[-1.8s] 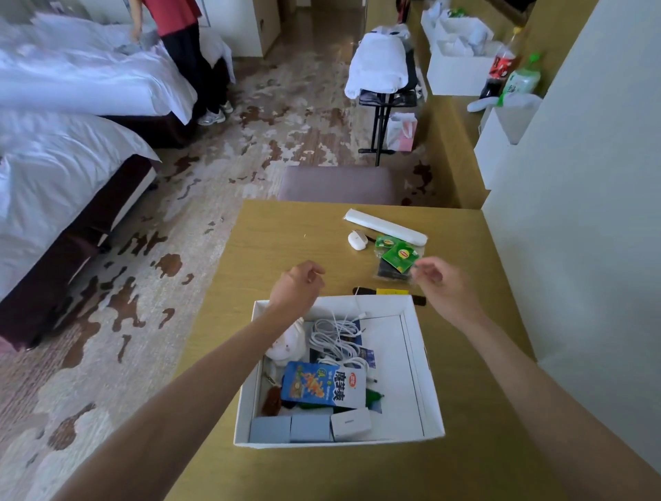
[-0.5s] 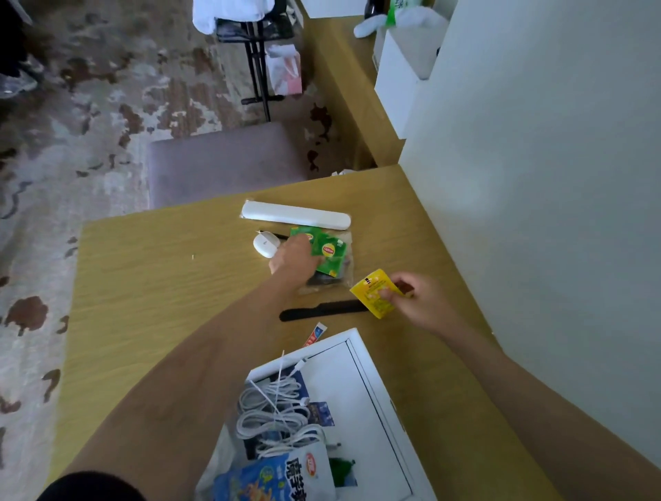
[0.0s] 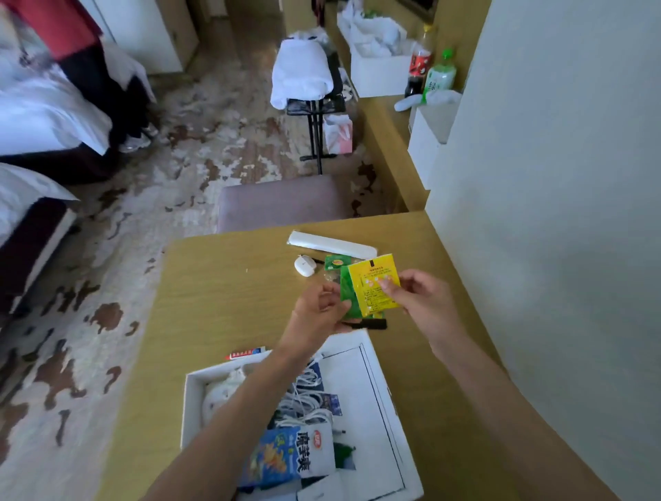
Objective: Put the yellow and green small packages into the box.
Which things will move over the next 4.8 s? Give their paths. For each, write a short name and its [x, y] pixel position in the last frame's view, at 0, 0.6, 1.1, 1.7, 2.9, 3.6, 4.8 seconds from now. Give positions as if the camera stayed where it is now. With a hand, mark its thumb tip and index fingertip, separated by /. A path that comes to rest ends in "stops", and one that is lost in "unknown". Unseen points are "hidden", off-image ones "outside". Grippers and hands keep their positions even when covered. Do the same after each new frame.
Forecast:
yellow tea packet: [375, 284] [328, 366] [363, 446] [378, 462] stops
green tea packet: [352, 292] [300, 361] hidden hidden hidden hidden hidden
green tea packet: [337, 264] [337, 264] [337, 264] [337, 264] [337, 264] [334, 267] [339, 286]
left hand: [345, 304]/[341, 297] [308, 376]/[301, 376] [341, 446]/[339, 436] [340, 459]/[341, 437] [288, 313]/[297, 314] [303, 327]/[304, 328] [286, 350]/[284, 364]
right hand: [381, 282]/[385, 284] [327, 367]/[344, 340] [359, 432]/[370, 426] [367, 454]/[373, 434] [355, 321]/[351, 311] [332, 273]/[331, 269] [333, 284]/[338, 293]

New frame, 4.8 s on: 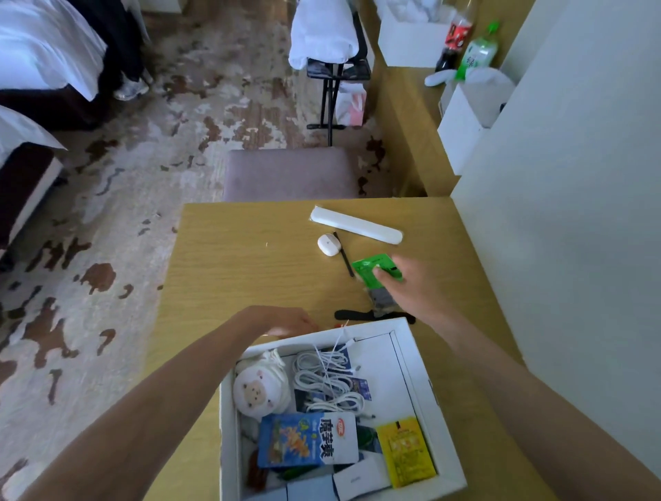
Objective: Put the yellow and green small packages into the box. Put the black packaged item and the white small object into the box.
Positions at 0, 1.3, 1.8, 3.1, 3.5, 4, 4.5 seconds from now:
green tea packet: [376, 271] [382, 340] [386, 362] [408, 449] stops
yellow tea packet: hidden [350, 350] [377, 354] hidden hidden hidden hidden
black item in clear plastic bag: [383, 296] [383, 296] [383, 296] [382, 283] [387, 290] [416, 265] [409, 362]
small white earbud case: [328, 245] [328, 245] [328, 245] [328, 245] [334, 247] [333, 260] [318, 381]
left hand: [318, 331]/[315, 344] [362, 353]/[372, 349] [366, 377]/[370, 385] [316, 273]/[331, 274] [318, 253]/[335, 234] [334, 273]/[327, 252] [326, 403]/[323, 362]
right hand: [374, 268]/[378, 278] [382, 338]/[390, 335] [391, 357]/[396, 356] [384, 274]/[390, 278] [369, 293]/[384, 277] [404, 270]/[423, 250] [405, 379]/[407, 348]

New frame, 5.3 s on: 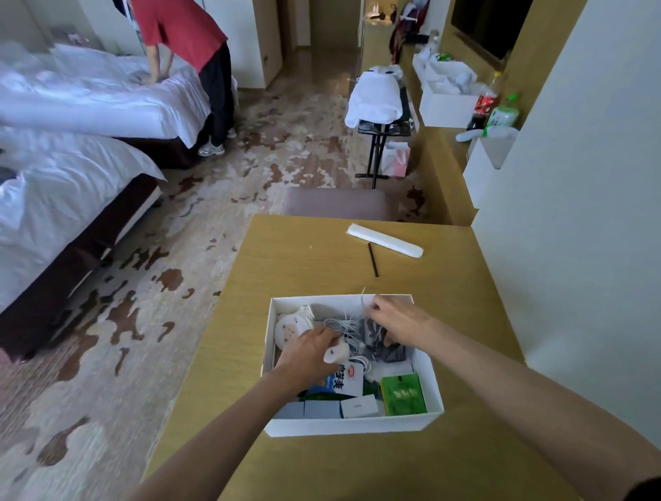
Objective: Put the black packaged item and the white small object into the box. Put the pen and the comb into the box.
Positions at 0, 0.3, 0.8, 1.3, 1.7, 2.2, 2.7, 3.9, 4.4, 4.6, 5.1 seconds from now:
small white earbud case: [337, 352] [338, 348] [332, 343] [362, 367] [376, 377] stops
thin black pen: [373, 259] [373, 259] [373, 259] [373, 259] [373, 259] [373, 259] [373, 255] [334, 375] [331, 395] [333, 397] hidden
mini toothpaste tube: [307, 304] [307, 304] [307, 304] [307, 304] [307, 304] [307, 304] [307, 304] [311, 305] [319, 364] [325, 386] [318, 396]
left hand: [338, 362]/[338, 335] [343, 359]/[340, 330] [338, 356]/[338, 327] [331, 384]/[341, 342] [330, 362]/[337, 351] [330, 276]/[338, 275] [327, 274]/[331, 272] [307, 308]/[311, 304] [317, 364]/[318, 356] [323, 383]/[323, 373] [317, 297]/[323, 300]
right hand: [394, 326]/[373, 309] [384, 345]/[369, 321] [362, 338]/[354, 313] [364, 370]/[362, 358] [377, 374]/[370, 365] [384, 301]/[378, 276] [373, 262]/[380, 266] [354, 379]/[357, 379] [363, 381]/[365, 383] [367, 377]/[368, 379] [395, 306]/[392, 306]

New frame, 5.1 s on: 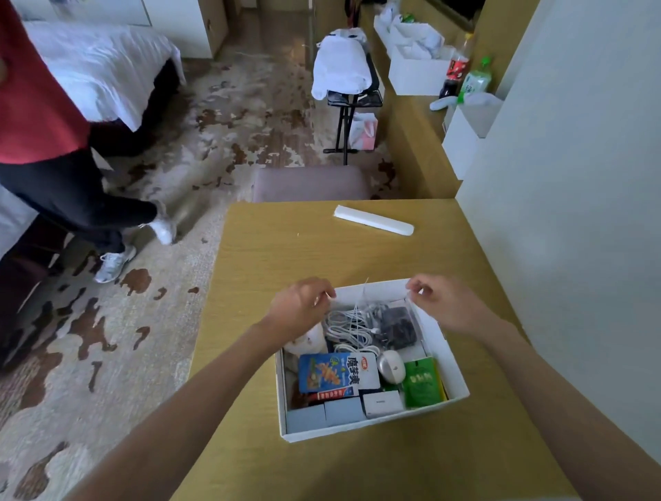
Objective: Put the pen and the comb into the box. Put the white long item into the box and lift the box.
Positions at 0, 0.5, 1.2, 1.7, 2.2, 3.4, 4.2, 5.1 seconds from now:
mini toothpaste tube: [369, 287] [369, 287] [380, 299] [345, 254] [317, 315] [331, 355] stops
black comb: [388, 279] [388, 279] [398, 259] [397, 245] [350, 356] [340, 367] stops
long white wrapped item: [374, 220] [374, 220] [374, 220] [374, 220] [374, 220] [374, 220] [373, 217] [380, 204]
left hand: [325, 293]/[332, 295] [346, 268]/[346, 271] [375, 292]/[372, 286] [342, 262]/[338, 260] [310, 323]/[309, 322] [347, 336]/[346, 325] [334, 308]/[338, 297] [349, 257]/[348, 251]
right hand: [409, 294]/[406, 294] [412, 285]/[407, 280] [404, 276]/[402, 272] [401, 261]/[403, 261] [372, 358]/[374, 363] [386, 323]/[380, 314] [393, 232]/[390, 227] [402, 230]/[401, 212]

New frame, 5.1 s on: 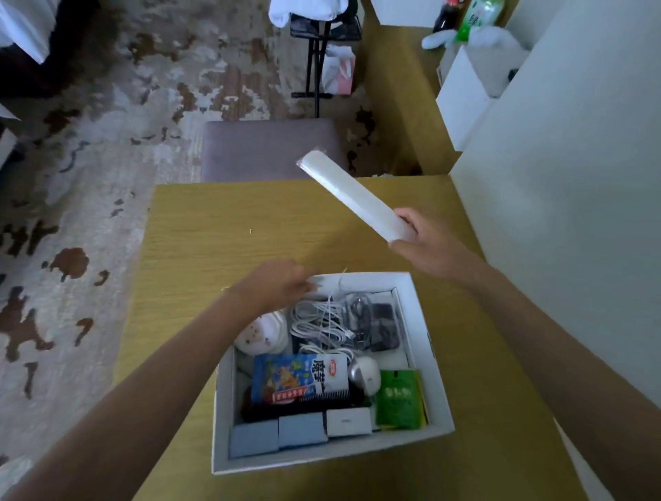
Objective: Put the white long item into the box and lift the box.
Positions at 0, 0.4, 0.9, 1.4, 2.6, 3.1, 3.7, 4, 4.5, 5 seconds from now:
white cardboard box: [330, 372] [330, 372] [330, 372] [330, 372] outside outside hidden hidden hidden hidden
green tea packet: [398, 399] [398, 399] [398, 399] [398, 399] outside outside hidden hidden hidden hidden
black item in clear plastic bag: [374, 324] [374, 324] [374, 324] [374, 324] outside outside hidden hidden hidden hidden
small white earbud case: [365, 375] [365, 375] [365, 375] [365, 375] outside outside hidden hidden hidden hidden
mini toothpaste tube: [289, 394] [289, 394] [289, 394] hidden outside outside outside hidden hidden hidden
long white wrapped item: [357, 198] [358, 340] [325, 408] [323, 407] outside outside hidden hidden hidden hidden
left hand: [314, 280]/[315, 267] [255, 291]/[252, 266] [233, 376]/[222, 357] [222, 380]/[207, 371] outside outside unknown
right hand: [388, 243]/[387, 216] [413, 378]/[396, 342] [373, 404]/[346, 381] [420, 383]/[410, 355] outside outside unknown

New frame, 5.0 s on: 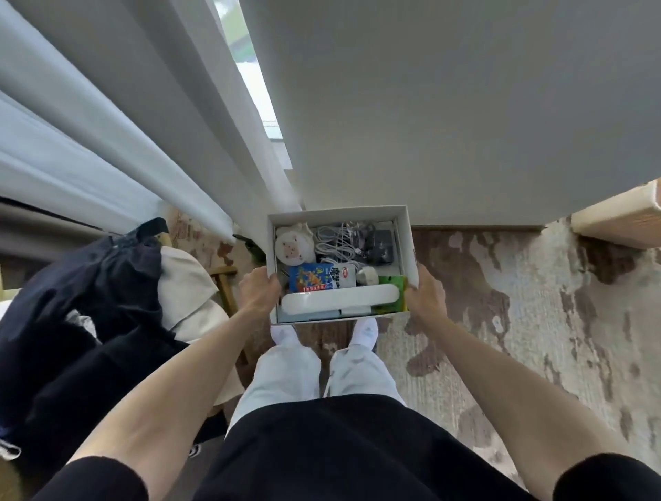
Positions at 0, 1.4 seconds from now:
white cardboard box: [342, 264] [332, 234]
green tea packet: [391, 290] [358, 249]
black item in clear plastic bag: [375, 245] [350, 222]
small white earbud case: [367, 276] [345, 239]
long white wrapped item: [340, 299] [331, 251]
left hand: [273, 274]/[275, 284] [294, 234]/[295, 240]
right hand: [408, 285]/[405, 271] [370, 247]/[369, 243]

